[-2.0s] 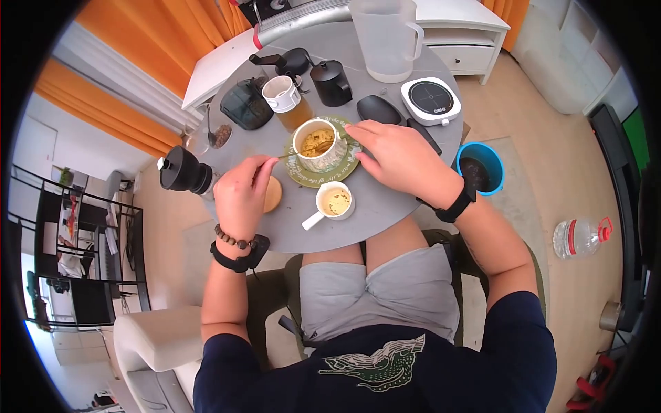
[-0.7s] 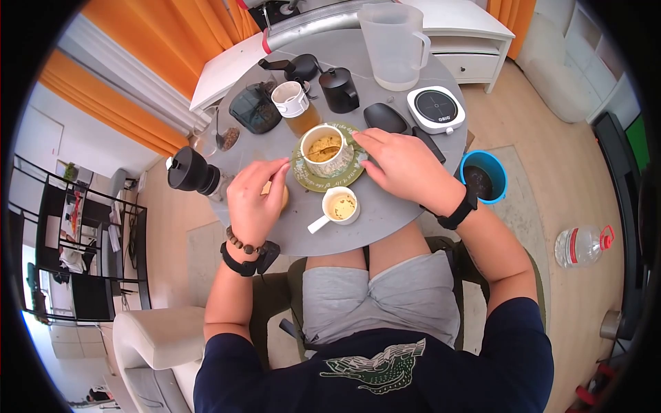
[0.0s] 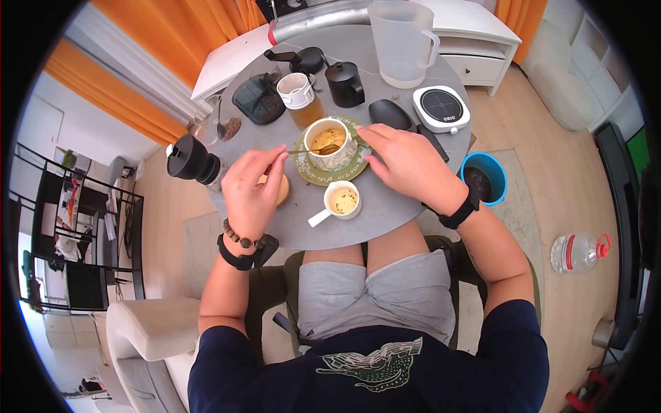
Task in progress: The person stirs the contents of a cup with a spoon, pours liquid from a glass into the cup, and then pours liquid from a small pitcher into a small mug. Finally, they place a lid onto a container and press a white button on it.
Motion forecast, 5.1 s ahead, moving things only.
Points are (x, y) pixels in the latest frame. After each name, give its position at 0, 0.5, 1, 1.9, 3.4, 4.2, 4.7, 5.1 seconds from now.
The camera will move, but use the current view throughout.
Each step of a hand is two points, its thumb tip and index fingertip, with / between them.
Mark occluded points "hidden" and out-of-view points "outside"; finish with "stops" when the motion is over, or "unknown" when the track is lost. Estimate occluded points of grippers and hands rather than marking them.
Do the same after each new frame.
left hand: (283, 158)/(283, 147) (282, 158)/(282, 148) (282, 159)/(282, 148) (281, 158)/(280, 148) (276, 154)/(273, 144) (272, 152)/(270, 142) stops

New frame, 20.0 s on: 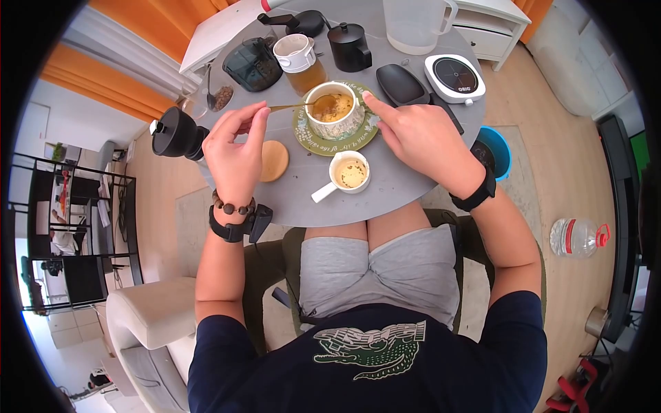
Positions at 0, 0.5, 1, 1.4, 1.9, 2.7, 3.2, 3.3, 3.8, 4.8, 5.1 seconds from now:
gold teaspoon: (297, 105) (299, 106) (309, 109) (300, 110) (295, 107) (303, 111) (309, 112) (309, 113) (316, 111) (318, 111) (305, 105)
left hand: (265, 112)/(263, 103) (265, 112)/(262, 103) (268, 114)/(267, 105) (263, 112)/(261, 104) (256, 109)/(253, 102) (263, 114)/(261, 104) (271, 116)/(269, 106) (272, 116)/(270, 107) (281, 120)/(280, 110) (282, 121)/(280, 109) (273, 116)/(270, 106)

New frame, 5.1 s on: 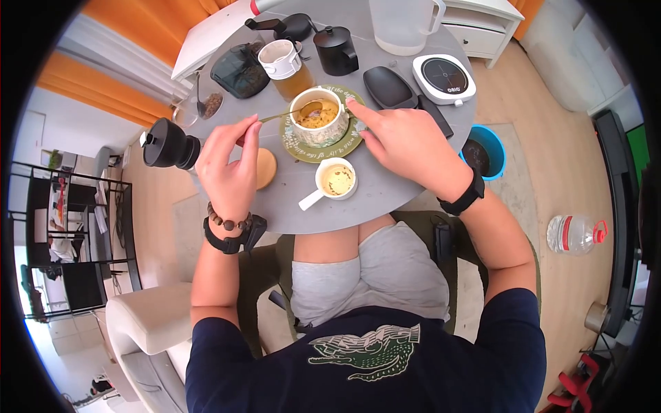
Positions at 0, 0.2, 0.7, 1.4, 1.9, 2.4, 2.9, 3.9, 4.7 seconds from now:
right hand: (369, 134)/(353, 104) (369, 135)/(352, 104) (365, 135)/(351, 105) (365, 121)/(358, 96) (364, 130)/(355, 113) (365, 131)/(353, 111) (365, 132)/(353, 114) (367, 137)/(357, 109) (368, 137)/(357, 111)

